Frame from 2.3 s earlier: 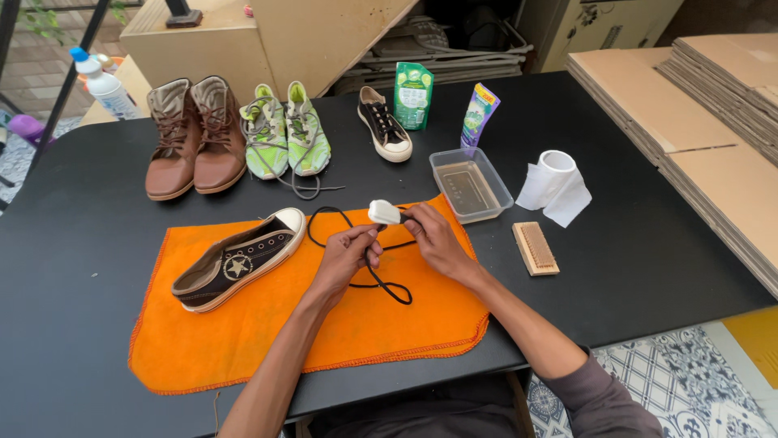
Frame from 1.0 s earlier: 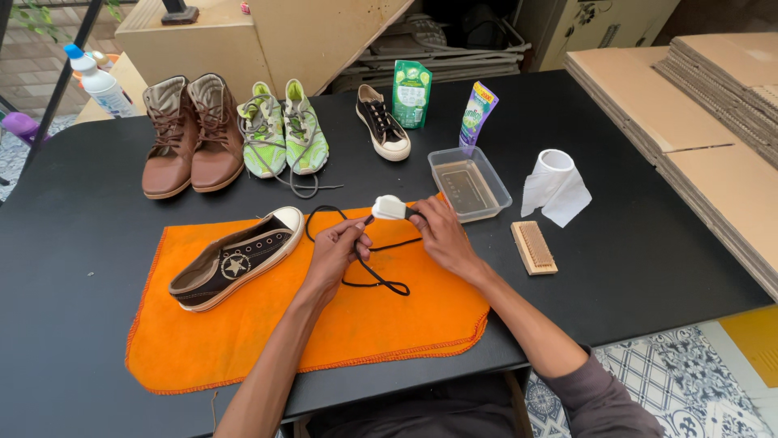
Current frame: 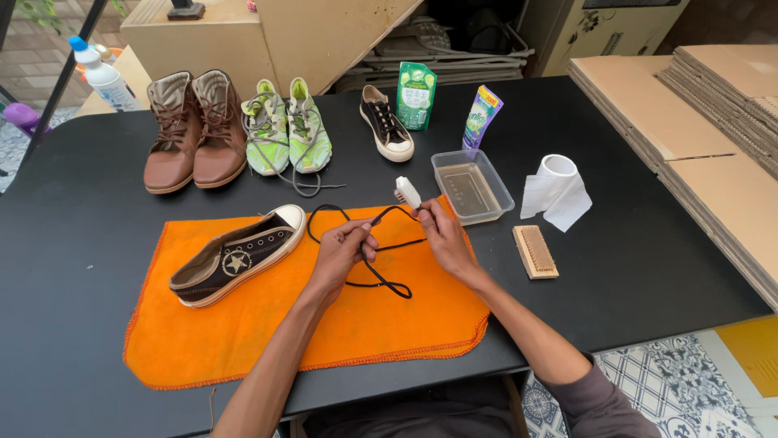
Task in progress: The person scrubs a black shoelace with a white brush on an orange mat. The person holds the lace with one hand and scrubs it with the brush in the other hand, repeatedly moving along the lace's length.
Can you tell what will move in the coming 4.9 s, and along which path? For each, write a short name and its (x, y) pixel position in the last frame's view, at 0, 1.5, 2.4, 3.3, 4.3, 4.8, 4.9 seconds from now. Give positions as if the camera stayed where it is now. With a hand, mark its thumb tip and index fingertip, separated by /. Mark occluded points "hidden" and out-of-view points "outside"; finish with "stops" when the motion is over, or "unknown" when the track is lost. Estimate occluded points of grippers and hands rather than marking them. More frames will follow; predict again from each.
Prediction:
white brush with black handle: (410, 195) (407, 200) (404, 205) (392, 217) (405, 204) (396, 217) (389, 218)
right hand: (422, 212)/(414, 218) (415, 210)/(419, 221) (417, 212)/(416, 215) (404, 223)/(405, 219) (418, 213)/(419, 210) (411, 224)/(411, 218) (405, 226)/(405, 220)

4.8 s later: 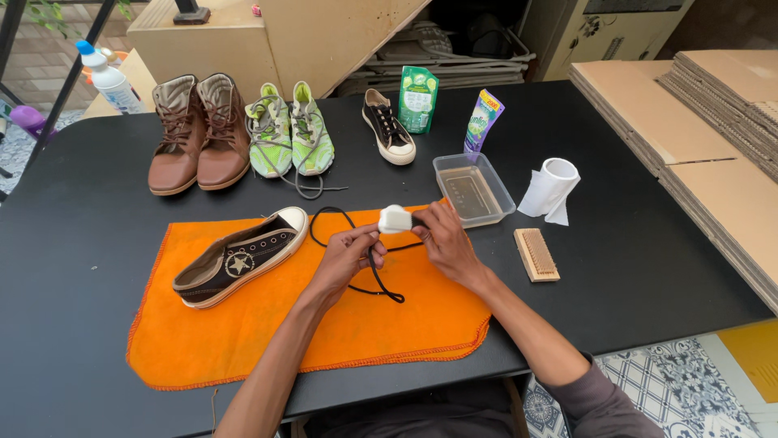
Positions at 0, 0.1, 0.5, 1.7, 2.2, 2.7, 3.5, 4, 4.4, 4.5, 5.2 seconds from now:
white brush with black handle: (397, 220) (390, 221) (387, 227) (412, 206) (420, 211) (438, 193) (415, 201) (388, 221) (392, 216) stops
black shoelace: (371, 257) (371, 257) (370, 256) (373, 257) (385, 256) (396, 256) (374, 241) (363, 242) stops
left hand: (376, 235)/(382, 225) (376, 234)/(383, 226) (376, 233)/(382, 224) (378, 239)/(391, 230) (390, 248)/(399, 242) (397, 257)/(410, 248) (385, 230)/(389, 246) (367, 224)/(373, 234) (362, 221)/(370, 233) (364, 222)/(372, 233) (369, 227)/(373, 240)
right hand: (412, 227)/(412, 221) (406, 229)/(406, 223) (402, 233)/(402, 226) (404, 228)/(411, 225) (413, 218)/(416, 224) (429, 207)/(428, 214) (407, 220)/(408, 226) (403, 230)/(399, 222) (405, 226)/(403, 222) stops

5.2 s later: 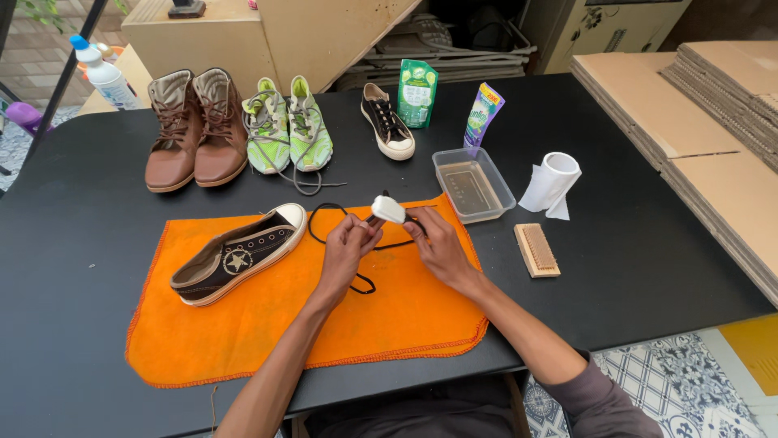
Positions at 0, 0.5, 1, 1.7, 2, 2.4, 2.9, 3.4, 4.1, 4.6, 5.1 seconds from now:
white brush with black handle: (391, 211) (391, 207) (401, 199) (398, 205) (396, 209) (392, 210) (400, 200) (403, 200) (401, 201) (407, 200) (393, 221)
left hand: (366, 224)/(370, 237) (372, 227)/(375, 241) (376, 228)/(378, 243) (377, 230)/(380, 244) (374, 229)/(377, 245) (372, 230)/(377, 245) (375, 231)/(380, 248) (374, 229)/(379, 247) (374, 230)/(379, 246) (367, 224)/(372, 242) (387, 239)/(392, 251)
right hand: (403, 221)/(402, 218) (404, 218)/(400, 217) (413, 212)/(411, 212) (409, 215)/(406, 216) (408, 217)/(405, 217) (404, 218)/(401, 218) (411, 212)/(410, 213) (416, 211)/(410, 215) (411, 210)/(407, 213) (420, 209)/(414, 213) (389, 242)/(391, 240)

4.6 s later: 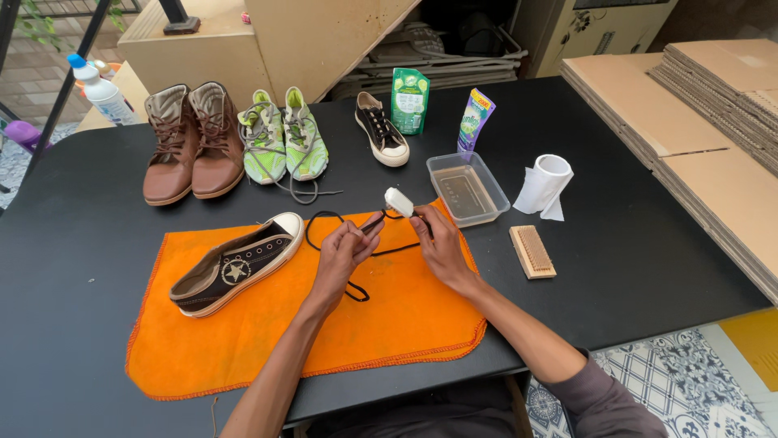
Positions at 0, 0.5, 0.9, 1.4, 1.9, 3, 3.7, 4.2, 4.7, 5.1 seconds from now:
white brush with black handle: (401, 204) (388, 226) (423, 195) (405, 201) (399, 211) (387, 218) (385, 222) (393, 214) stops
black shoelace: (363, 235) (371, 249) (385, 247) (369, 241) (367, 236) (369, 241) stops
left hand: (362, 229)/(367, 247) (383, 244)/(388, 255) (393, 245)/(397, 260) (379, 231)/(386, 249) (376, 236)/(379, 253) (375, 243)/(370, 260) (377, 246)/(368, 262) (374, 243)/(373, 261) stops
right hand: (414, 214)/(408, 218) (385, 246)/(386, 245) (417, 215)/(415, 214) (416, 213)/(407, 214) (412, 219)/(406, 216) (400, 226)/(396, 227) (399, 229)/(394, 231) (406, 221)/(399, 231) stops

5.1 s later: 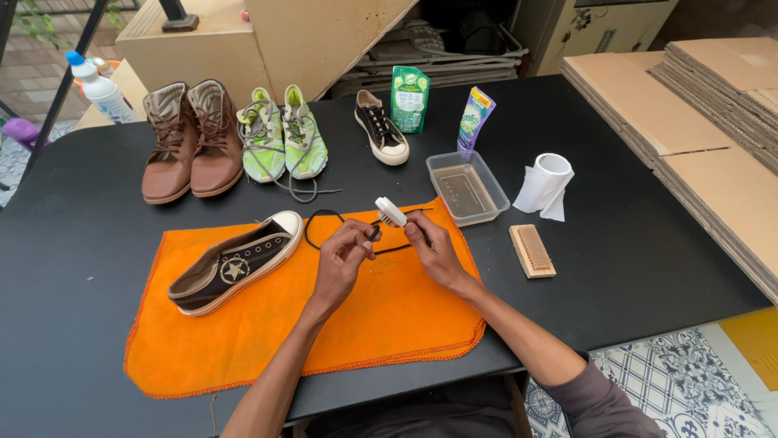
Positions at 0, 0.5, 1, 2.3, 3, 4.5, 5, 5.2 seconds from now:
white brush with black handle: (393, 213) (388, 220) (392, 214) (393, 213) (399, 207) (402, 208) (411, 200) (405, 212)
right hand: (407, 219)/(399, 233) (400, 222)/(395, 237) (406, 220)/(398, 232) (409, 222)/(400, 238) (403, 228)/(398, 228) (410, 223)/(408, 225) (419, 217)/(415, 220) (411, 226)/(409, 225)

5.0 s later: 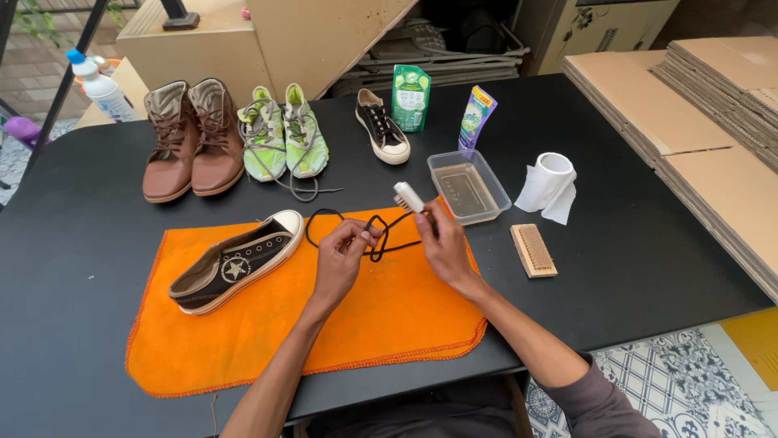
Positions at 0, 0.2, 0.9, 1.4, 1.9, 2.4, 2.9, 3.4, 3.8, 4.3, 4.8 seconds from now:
white brush with black handle: (411, 198) (404, 211) (393, 214) (400, 213) (402, 209) (402, 210) (397, 214) stops
right hand: (419, 215)/(415, 219) (410, 225)/(409, 224) (401, 229)/(400, 228) (407, 226)/(405, 234) (408, 221)/(411, 234) (411, 222)/(405, 236) (407, 226)/(402, 241) (399, 227)/(401, 245) stops

